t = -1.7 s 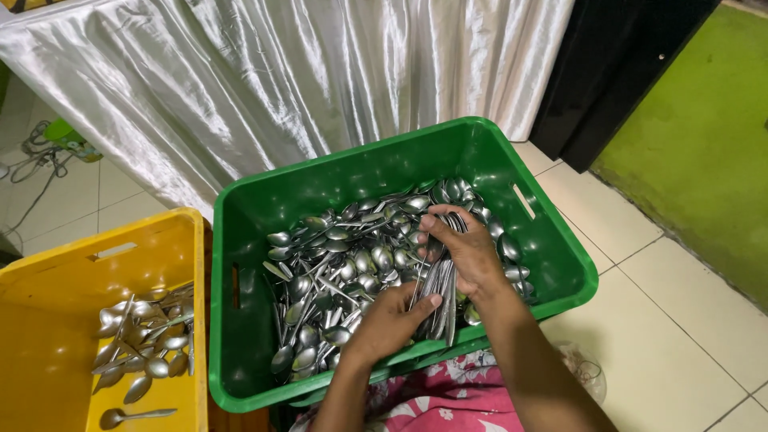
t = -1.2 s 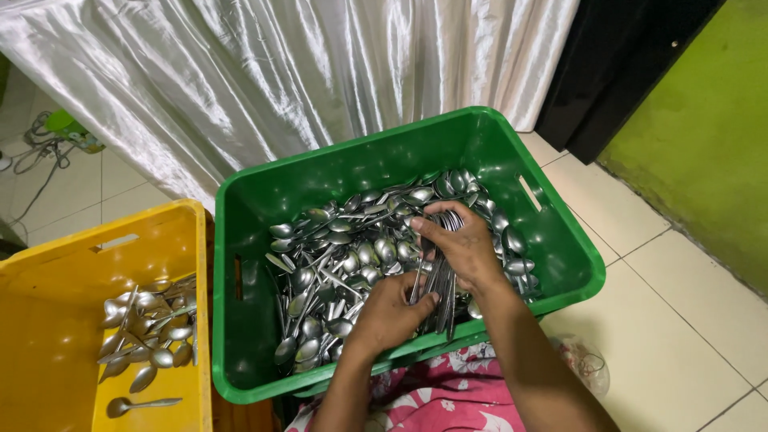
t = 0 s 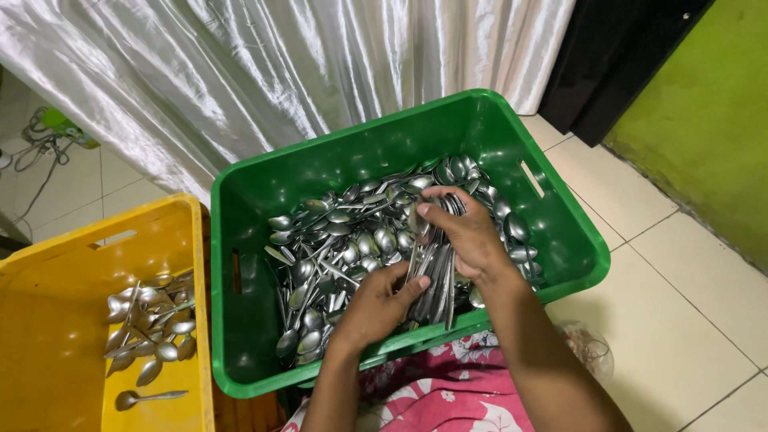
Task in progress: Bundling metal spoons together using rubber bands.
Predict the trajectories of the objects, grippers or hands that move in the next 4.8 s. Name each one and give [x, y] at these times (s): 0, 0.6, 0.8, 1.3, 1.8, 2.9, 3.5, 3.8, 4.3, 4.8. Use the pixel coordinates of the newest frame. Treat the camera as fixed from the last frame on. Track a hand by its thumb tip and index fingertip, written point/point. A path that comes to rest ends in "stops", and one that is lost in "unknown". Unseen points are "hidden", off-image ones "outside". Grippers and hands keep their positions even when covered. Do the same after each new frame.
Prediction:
left hand: [422, 283]/[428, 281] [412, 276]/[418, 272] [411, 282]/[414, 269] [428, 282]/[419, 283] [437, 289]/[432, 295] [437, 288]/[428, 281] [449, 294]/[437, 290] [453, 301]/[436, 298] [448, 300]/[434, 292] [432, 301]/[429, 285]

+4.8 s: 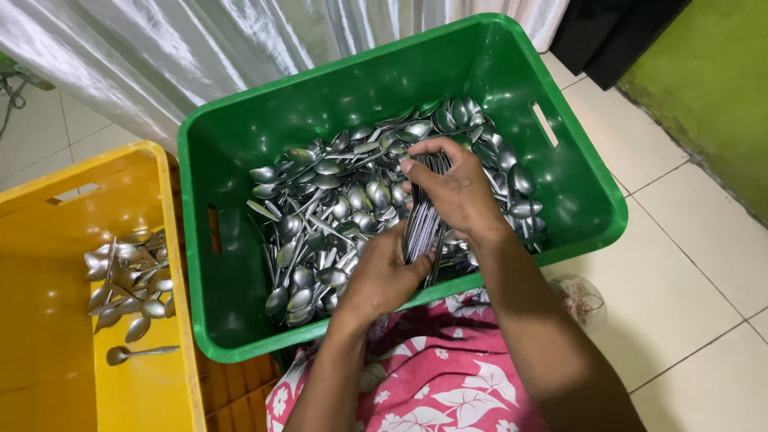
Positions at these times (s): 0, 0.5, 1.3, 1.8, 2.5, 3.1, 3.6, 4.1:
bundle of metal spoons: [424, 218] [430, 214] [443, 203] [434, 210] [435, 209] [392, 218] [288, 298] [298, 300]
left hand: [430, 262]/[427, 244] [440, 240]/[444, 245] [434, 236]/[422, 228] [412, 238]/[412, 236] [430, 234]/[439, 250] [379, 255]/[370, 285] [264, 331]/[236, 354] [275, 324]/[248, 346]
right hand: [405, 165]/[412, 151] [417, 153]/[421, 134] [432, 145]/[437, 121] [424, 150]/[427, 131] [434, 143]/[433, 124] [390, 174]/[383, 143] [319, 310]/[296, 267] [317, 306]/[314, 270]

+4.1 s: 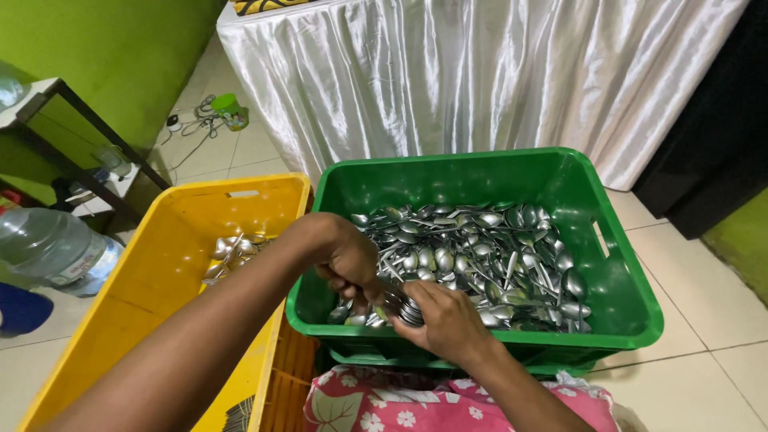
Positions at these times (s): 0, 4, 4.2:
bundle of metal spoons: [391, 300] [480, 348] [449, 279]
green rubber band: hidden [706, 335] [550, 273]
left hand: [377, 306]/[356, 314] [489, 395]/[490, 399] [465, 317]/[465, 316]
right hand: [398, 315]/[406, 286] [719, 345]/[723, 351] [573, 283]/[563, 265]

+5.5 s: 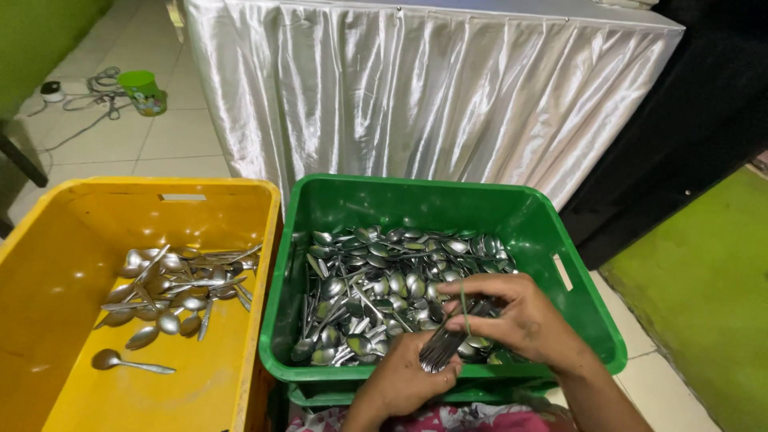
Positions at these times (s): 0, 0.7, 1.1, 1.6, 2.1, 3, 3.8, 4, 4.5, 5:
bundle of metal spoons: [451, 336] [430, 330] [408, 332] [456, 375] [432, 356] [474, 387] [475, 373] [476, 375] [457, 372] [463, 370]
green rubber band: [464, 308] [456, 344] [474, 377] [479, 343] [475, 380] [486, 367] [485, 361] [485, 362] [493, 375] [498, 370]
left hand: [452, 373]/[451, 368] [454, 368]/[445, 373] [399, 325]/[424, 360] [466, 380]/[456, 407] [434, 358]/[436, 391] [472, 394]/[465, 424] [488, 381]/[487, 374] [492, 385]/[476, 394] [456, 360]/[471, 378] [464, 361]/[477, 378]
right hand: [455, 332]/[440, 290] [512, 327]/[503, 341] [586, 365]/[597, 351] [475, 350]/[459, 280] [550, 413]/outside [488, 364]/[481, 354] [482, 332]/[497, 361] [485, 342]/[503, 365] [536, 388]/[538, 397] [584, 379]/[594, 409]

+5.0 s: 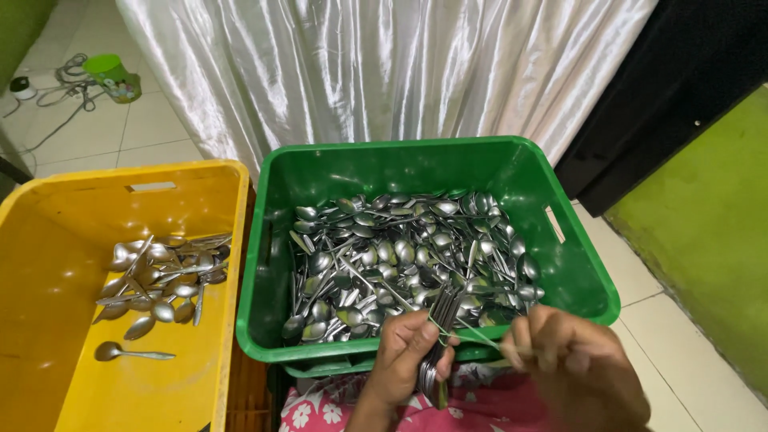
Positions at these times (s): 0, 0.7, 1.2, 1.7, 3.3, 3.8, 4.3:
bundle of metal spoons: [438, 336] [443, 338] [445, 350] [446, 368] [194, 383] [207, 375] [225, 394]
green rubber band: [468, 336] [455, 330] [453, 342] [451, 364] hidden hidden hidden
left hand: [437, 328]/[453, 342] [453, 346]/[459, 353] [453, 356]/[446, 376] [429, 382]/[430, 365] [189, 396]/[184, 403] [218, 391]/[213, 358] [221, 399]/[227, 391]
right hand: [558, 338]/[568, 369] [476, 318]/[468, 279] [468, 337]/[465, 329] [475, 369]/[469, 358] unknown

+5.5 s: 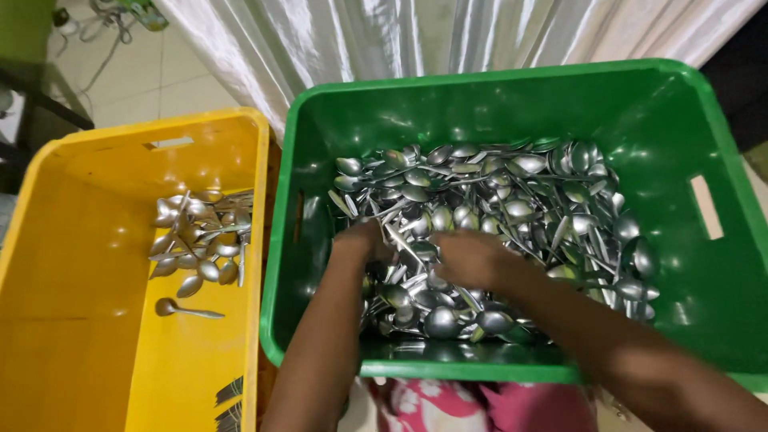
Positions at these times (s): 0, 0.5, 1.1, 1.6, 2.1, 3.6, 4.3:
metal spoon: hidden [481, 234] [519, 221] [521, 218] [525, 223] [555, 205] [549, 203]
metal spoon: hidden hidden [377, 223] [424, 211] [525, 217] [555, 205] [549, 203]
metal spoon: hidden hidden hidden hidden hidden [489, 217] [549, 203]
left hand: [390, 258]/[377, 246] [391, 264]/[380, 258] [385, 247]/[383, 226] [420, 187]/[416, 188] [519, 195]/[496, 130] [462, 170]/[475, 148] [477, 183]/[470, 181]
right hand: [436, 273]/[440, 257] [469, 202]/[473, 205] [505, 179]/[506, 169] [514, 176]/[508, 152] [519, 158]/[508, 149] [533, 160]/[517, 145] [558, 148]/[543, 147]

